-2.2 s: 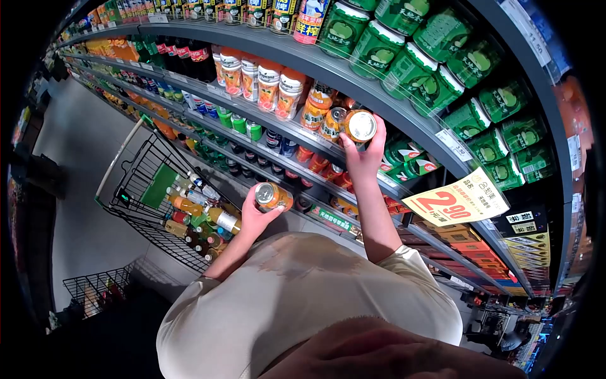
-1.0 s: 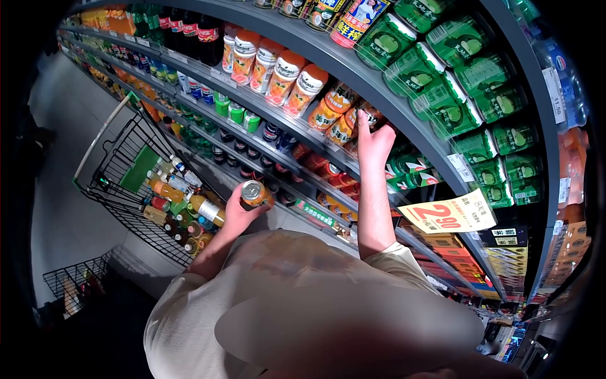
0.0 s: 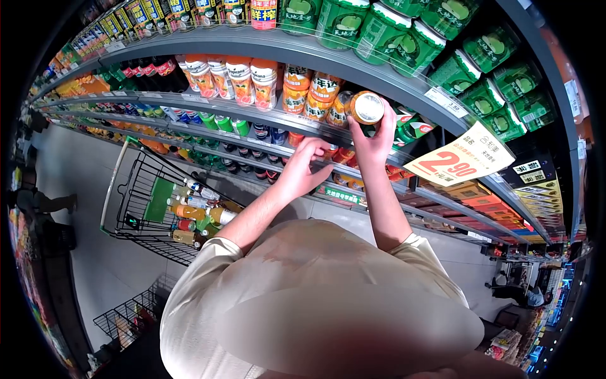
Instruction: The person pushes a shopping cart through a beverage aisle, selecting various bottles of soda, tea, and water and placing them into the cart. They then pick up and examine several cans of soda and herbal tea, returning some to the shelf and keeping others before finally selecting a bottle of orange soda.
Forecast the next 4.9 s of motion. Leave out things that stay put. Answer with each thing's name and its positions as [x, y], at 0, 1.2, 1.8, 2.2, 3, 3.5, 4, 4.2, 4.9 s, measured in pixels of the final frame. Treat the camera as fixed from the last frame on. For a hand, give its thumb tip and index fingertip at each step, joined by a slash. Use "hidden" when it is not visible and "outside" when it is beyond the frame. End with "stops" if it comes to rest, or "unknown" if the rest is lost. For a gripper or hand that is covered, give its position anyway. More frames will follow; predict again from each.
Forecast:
orange Mirinda soda can: [365, 108] [352, 95] stops
shopping cart with green trim: [172, 207] [172, 207] [172, 207] [172, 207] [172, 207] [172, 207] [184, 230] [182, 226] [173, 215]
left hand: [329, 167]/[329, 148] [272, 200]/[270, 194] [302, 166]/[300, 151] [331, 137]/[325, 107] [258, 290]/[251, 291] [260, 324]/[260, 324] [251, 342]/[252, 343] [247, 346]/[248, 346] [182, 313]/[184, 312]
right hand: [350, 121]/[380, 100] [337, 106]/[354, 98] [339, 123]/[361, 104] [335, 196]/[334, 183] [347, 238]/[349, 240] [278, 263]/[280, 263] [247, 290]/[237, 277] [247, 283]/[240, 271] [247, 265]/[246, 261]

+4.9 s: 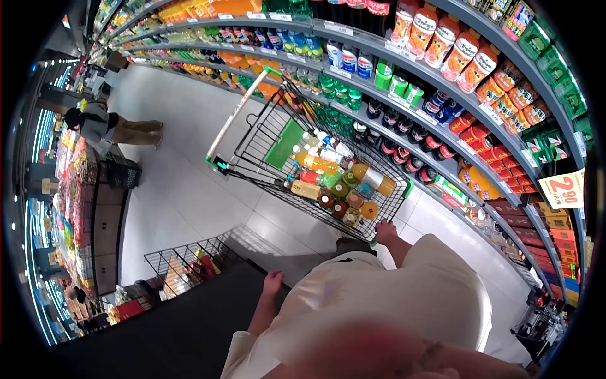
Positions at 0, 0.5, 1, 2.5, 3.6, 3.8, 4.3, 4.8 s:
shopping cart with green trim: [311, 163] [308, 157] [308, 161] [298, 135] [266, 157] [249, 169] stops
red herbal tea can: [311, 177] [311, 177] [311, 177] [304, 172] [203, 158] [184, 161] [180, 199] [139, 205]
left hand: [282, 273]/[282, 272] [271, 245]/[269, 242] [218, 184]/[215, 179] [221, 145]/[218, 148] [214, 145]/[213, 142] [202, 149]/[199, 142] [178, 189]/[192, 190] [130, 195]/[140, 189]
right hand: [380, 235]/[377, 231] [380, 224]/[381, 219] [324, 222]/[336, 216] [304, 178]/[312, 171] [202, 165]/[207, 154] [185, 161]/[188, 155] [184, 208]/[188, 196] [190, 215]/[190, 211]

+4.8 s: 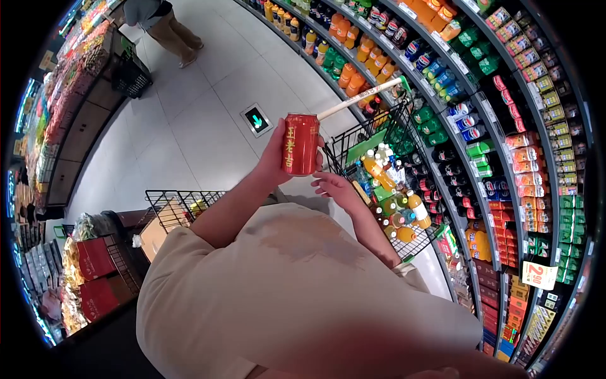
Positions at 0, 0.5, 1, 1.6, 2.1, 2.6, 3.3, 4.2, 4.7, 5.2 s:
shopping cart with green trim: [383, 180] [385, 163] [387, 160] [385, 178] stops
red herbal tea can: [301, 145] [241, 118] [208, 89] [229, 28] [236, 50] [254, 111] [311, 256] [407, 331] [456, 318] [498, 271]
left hand: [280, 117]/[317, 124] [229, 104]/[253, 105] [199, 82]/[217, 82] [222, 23]/[237, 27] [243, 41]/[247, 53] [262, 114]/[272, 110] [319, 242]/[318, 244] [414, 325]/[403, 323] [453, 309]/[450, 310] [492, 262]/[492, 267]
right hand: [321, 184]/[314, 177] [312, 131]/[316, 123] [339, 109]/[341, 114] [332, 111]/[340, 117] [270, 80]/[279, 79] [250, 110]/[266, 117] [303, 252]/[320, 263] [401, 332]/[407, 337] [453, 324]/[463, 323] [495, 277]/[505, 276]

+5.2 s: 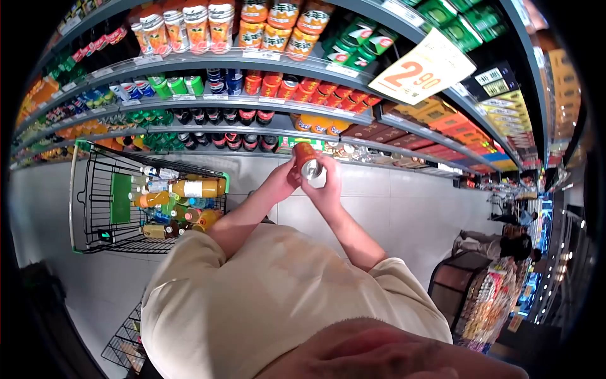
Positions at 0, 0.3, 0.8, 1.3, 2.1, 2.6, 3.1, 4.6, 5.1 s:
red herbal tea can: [307, 161] [305, 113] [294, 101] [297, 92] [297, 82] [296, 82] [297, 79] [293, 82] hidden
left hand: [292, 157]/[301, 159] [290, 111]/[299, 110] [295, 108]/[284, 90] [305, 97]/[290, 81] [301, 89]/[286, 76] [304, 86]/[290, 78] [305, 80]/[291, 68] [298, 81]/[294, 75] [290, 122]/[286, 107]
right hand: [305, 177]/[319, 159] [300, 127]/[316, 109] [296, 109]/[303, 88] [330, 138]/[327, 128] [329, 146]/[325, 142] [330, 148]/[326, 145] [329, 148]/[325, 145] [332, 152]/[328, 149] [334, 168]/[330, 167]

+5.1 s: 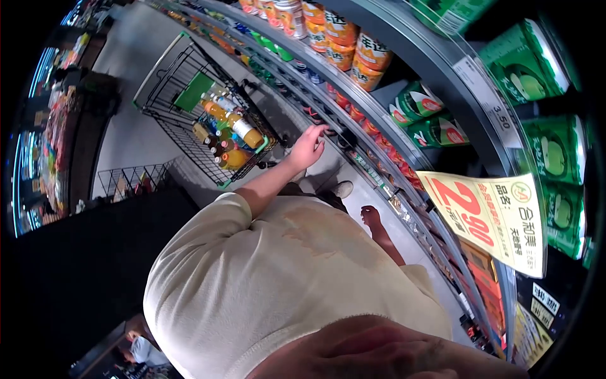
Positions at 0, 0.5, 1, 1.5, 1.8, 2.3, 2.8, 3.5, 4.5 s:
shopping cart with green trim: [208, 114] [208, 114] [208, 114] [210, 122] [222, 116] [226, 113] [206, 108] [190, 97] [195, 95]
left hand: [322, 142]/[327, 127] [248, 215]/[247, 217] [224, 229]/[226, 229] [214, 250]/[215, 250] [205, 242]/[206, 240] [164, 201]/[166, 200] [150, 171]/[151, 170] [139, 100]/[140, 98] [139, 97]/[138, 100]
right hand: [361, 211]/[360, 207] [375, 203]/[374, 207] [259, 177]/[262, 178] [248, 164]/[251, 166] [271, 158]/[276, 162] [277, 148]/[281, 146] [214, 141]/[225, 137] [194, 109]/[199, 101] [206, 106]/[215, 104]

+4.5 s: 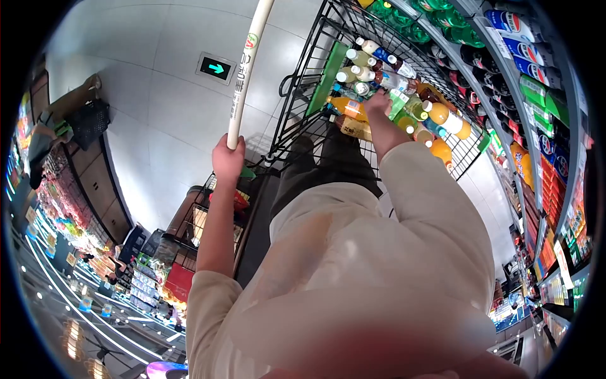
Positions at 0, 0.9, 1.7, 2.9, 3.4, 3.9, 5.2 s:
green soda can: [395, 102] [321, 159] [282, 166] [274, 234] [372, 261] [410, 258] [401, 185]
green soda can: hidden hidden hidden [359, 266] [403, 294] [426, 289] [560, 155]
left hand: [242, 137]/[237, 140] [301, 190]/[287, 160] [274, 158]/[295, 155] [267, 228]/[286, 232] [373, 258]/[382, 258] [413, 262]/[416, 252] [405, 184]/[402, 176]
right hand: [367, 100]/[380, 95] [340, 166]/[346, 134] [349, 83]/[370, 90] [378, 268]/[361, 259] [416, 295]/[409, 292] [436, 291]/[433, 283] [552, 154]/[566, 153]

